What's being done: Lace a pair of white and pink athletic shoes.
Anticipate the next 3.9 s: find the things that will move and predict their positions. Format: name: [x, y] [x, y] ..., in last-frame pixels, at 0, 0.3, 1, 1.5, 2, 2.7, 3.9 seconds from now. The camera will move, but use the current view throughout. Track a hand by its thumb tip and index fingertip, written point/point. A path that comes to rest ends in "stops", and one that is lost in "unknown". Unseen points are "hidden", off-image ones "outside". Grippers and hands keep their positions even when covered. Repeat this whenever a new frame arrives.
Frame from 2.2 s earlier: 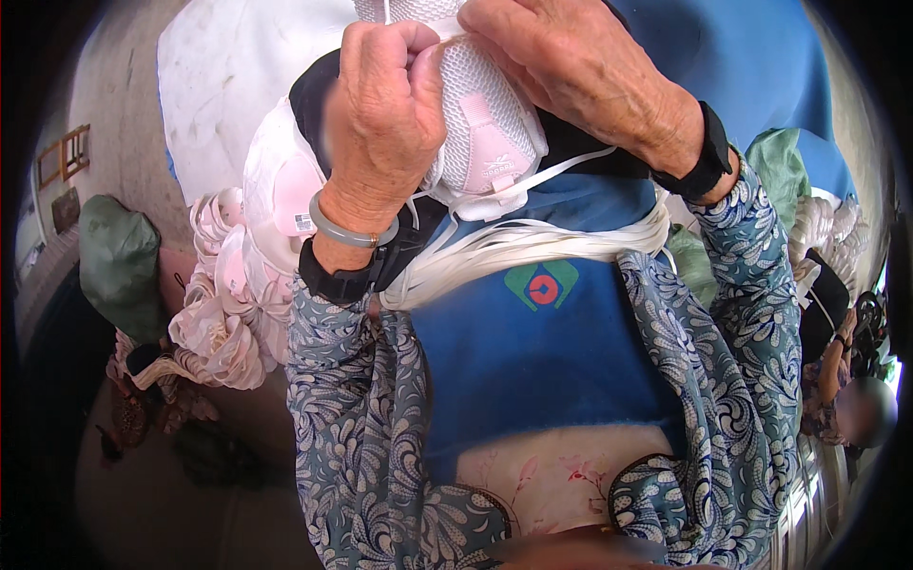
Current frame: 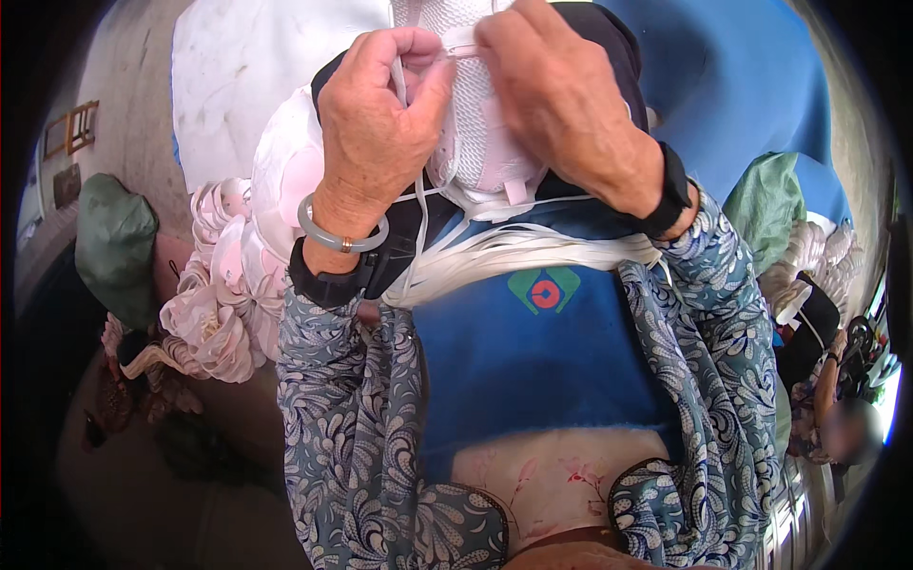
white and pink mesh shoe: [468, 93] [480, 92] [470, 96] [467, 95] [460, 105] [486, 83] [470, 71]
flat white shoelace: [459, 50] [473, 44] [463, 47] [458, 46] [447, 62] [482, 54] [420, 75]
left hand: [446, 69]/[428, 46] [455, 62]/[447, 47] [454, 63]/[441, 44] [446, 68]/[432, 49] [432, 70]/[419, 60] [467, 79]/[457, 71] [384, 55]/[398, 45]
right hand: [514, 74]/[507, 52] [519, 55]/[519, 33] [502, 67]/[506, 55] [494, 64]/[502, 56] [488, 63]/[494, 53] [531, 70]/[532, 55] [462, 85]/[457, 84]

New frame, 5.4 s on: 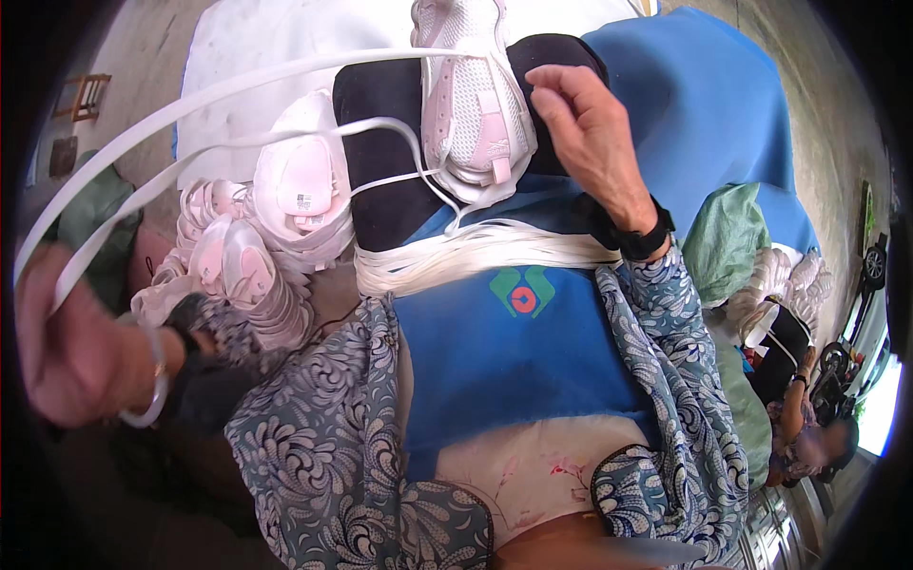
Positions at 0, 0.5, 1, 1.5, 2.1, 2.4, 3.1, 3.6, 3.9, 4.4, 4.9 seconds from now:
white and pink mesh shoe: [471, 93] [449, 82] [448, 76] [458, 75] [464, 73] [464, 73] [464, 73] [468, 88] [466, 100] stops
flat white shoelace: [242, 85] [211, 141] [193, 182] [207, 157] [475, 41] [458, 107] [462, 48] [464, 62] stops
right hand: [542, 92]/[538, 80] [502, 125]/[503, 95] [464, 174]/[447, 139] [510, 103]/[519, 72] [510, 81]/[520, 38] [625, 42]/[583, 34] [537, 60]/[525, 37] [502, 73]/[506, 62] [521, 56]/[531, 56] [554, 66]/[543, 57] [516, 69]/[519, 63]

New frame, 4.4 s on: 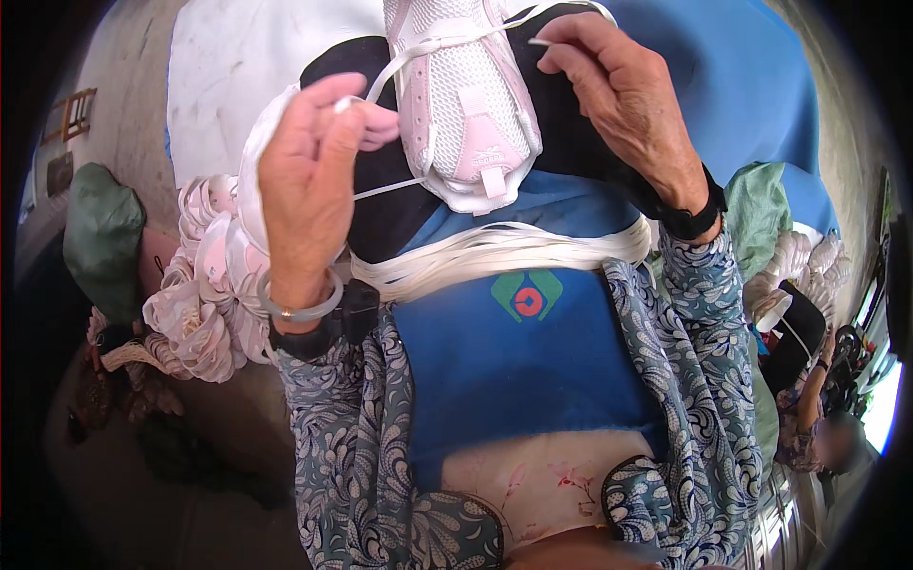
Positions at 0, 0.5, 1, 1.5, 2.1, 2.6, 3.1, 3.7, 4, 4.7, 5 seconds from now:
flat white shoelace: [449, 40] [451, 41] [445, 45] [441, 49] [451, 47] [450, 43] [470, 37] [460, 38] [457, 39] [452, 47] [450, 46]
left hand: [359, 105]/[347, 70] [373, 118]/[385, 101] [389, 88]/[392, 76] [385, 74]/[377, 70] [401, 63]/[380, 61] [405, 55]/[384, 57] [424, 37]/[406, 29] [420, 56]/[398, 41] [437, 69]/[401, 42] [484, 92]/[412, 44] [479, 80]/[422, 38]
right hand: [563, 46]/[551, 35] [519, 51]/[522, 43] [514, 55]/[527, 51] [508, 47]/[507, 41] [511, 48]/[511, 45] [514, 45]/[514, 41] [523, 38]/[528, 46] [530, 47]/[538, 29] [506, 93]/[514, 34] [507, 90]/[506, 53] [496, 85]/[497, 50]

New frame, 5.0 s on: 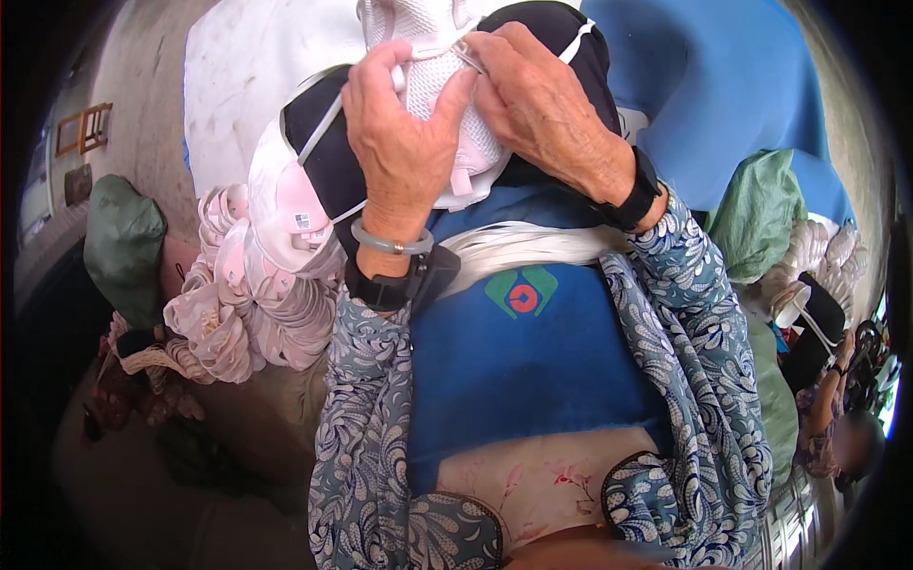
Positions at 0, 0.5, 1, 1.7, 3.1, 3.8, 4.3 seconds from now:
white and pink mesh shoe: [437, 83] [465, 85] [471, 95] [472, 98] [437, 79] stops
flat white shoelace: [435, 50] [452, 39] [460, 49] [452, 59] [416, 58] stops
left hand: [465, 80]/[409, 44] [455, 62]/[426, 48] [455, 68]/[437, 63] [468, 82]/[458, 73] [423, 100]/[409, 48] [413, 77]/[421, 45] [438, 109]/[400, 59]
right hand: [483, 83]/[481, 50] [507, 87]/[502, 69] [506, 82]/[505, 65] [491, 90]/[500, 80] [443, 89]/[445, 70] [430, 71]/[454, 65] [462, 83]/[488, 85]

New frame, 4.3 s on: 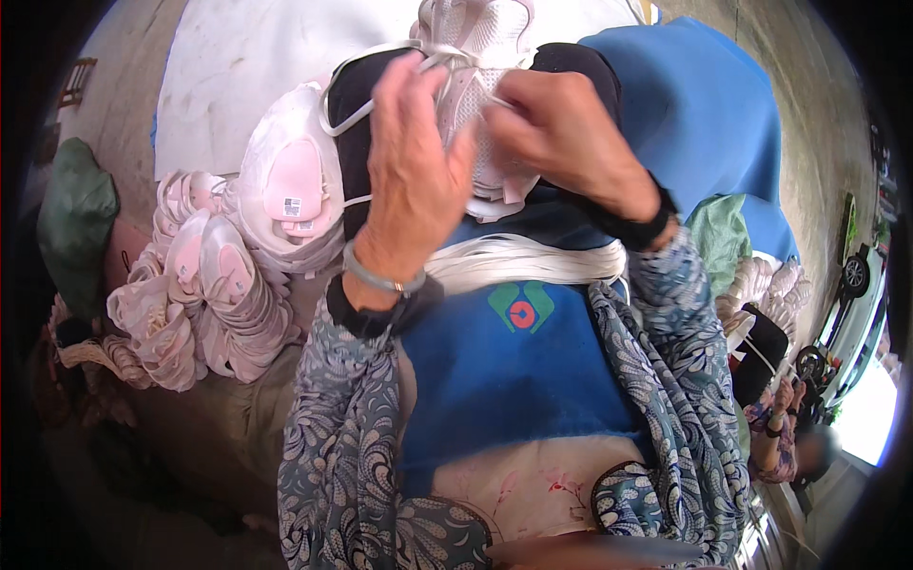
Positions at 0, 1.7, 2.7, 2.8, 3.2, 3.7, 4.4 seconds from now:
white and pink mesh shoe: [471, 97] [483, 93] [488, 96] [490, 98] [479, 106] [478, 107] [490, 90]
flat white shoelace: [464, 68] [545, 170] [493, 141] [499, 143] [541, 167] [512, 173] [467, 174]
left hand: [463, 122]/[446, 65] [597, 300]/[584, 299] [440, 59]/[441, 52] [431, 57]/[439, 56] [450, 64]/[448, 65] [455, 70]/[445, 64] [487, 115]/[490, 136]
right hand: [496, 103]/[516, 110] [534, 156]/[493, 174] [505, 165]/[486, 186] [509, 165]/[489, 189] [560, 202]/[541, 237] [515, 199]/[495, 224] [475, 258]/[476, 239]

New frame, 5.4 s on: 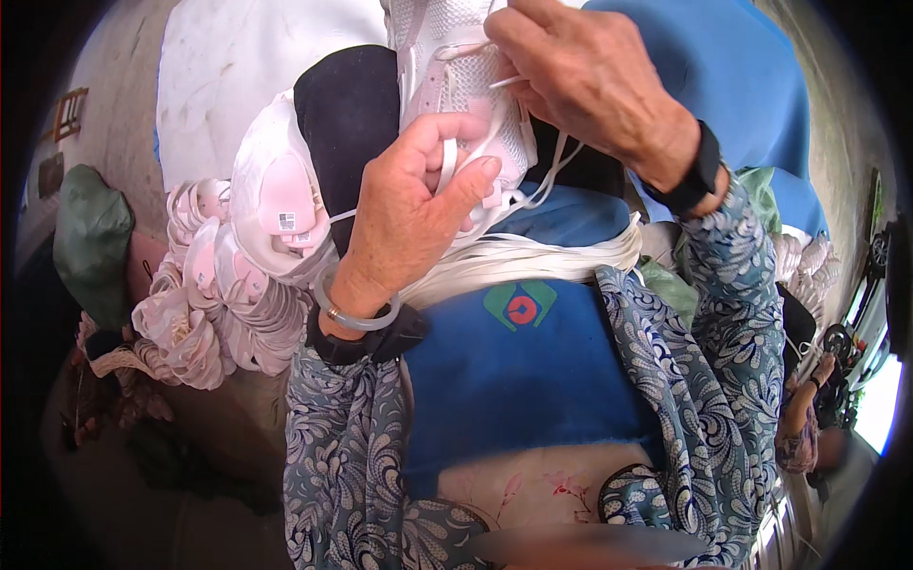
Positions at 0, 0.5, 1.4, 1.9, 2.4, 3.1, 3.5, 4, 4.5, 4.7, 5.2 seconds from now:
white and pink mesh shoe: [459, 93] [460, 93] [463, 100] [463, 100] [463, 100] [479, 109] [480, 114] [473, 109] [482, 117] stops
flat white shoelace: [485, 121] [488, 111] [500, 96] [495, 97] [489, 90] [491, 58] [491, 53] [476, 49] [487, 56] [487, 61] [504, 56]
left hand: [496, 160]/[487, 133] [492, 159]/[485, 155] [498, 177]/[473, 179] [502, 176]/[473, 179] [463, 181]/[437, 198] [475, 73]/[476, 46] [463, 64]/[461, 48] [455, 68]/[447, 49] [470, 66]/[457, 44] [464, 67]/[447, 50] [483, 53]/[482, 37]
right hand: [517, 63]/[527, 48] [499, 60]/[503, 46] [530, 43]/[515, 42] [535, 65]/[524, 44] [529, 70]/[524, 67] [511, 56]/[508, 52] [513, 47]/[499, 33] [499, 62]/[492, 49] [508, 57]/[504, 46] [525, 44]/[501, 38] [519, 53]/[494, 48]

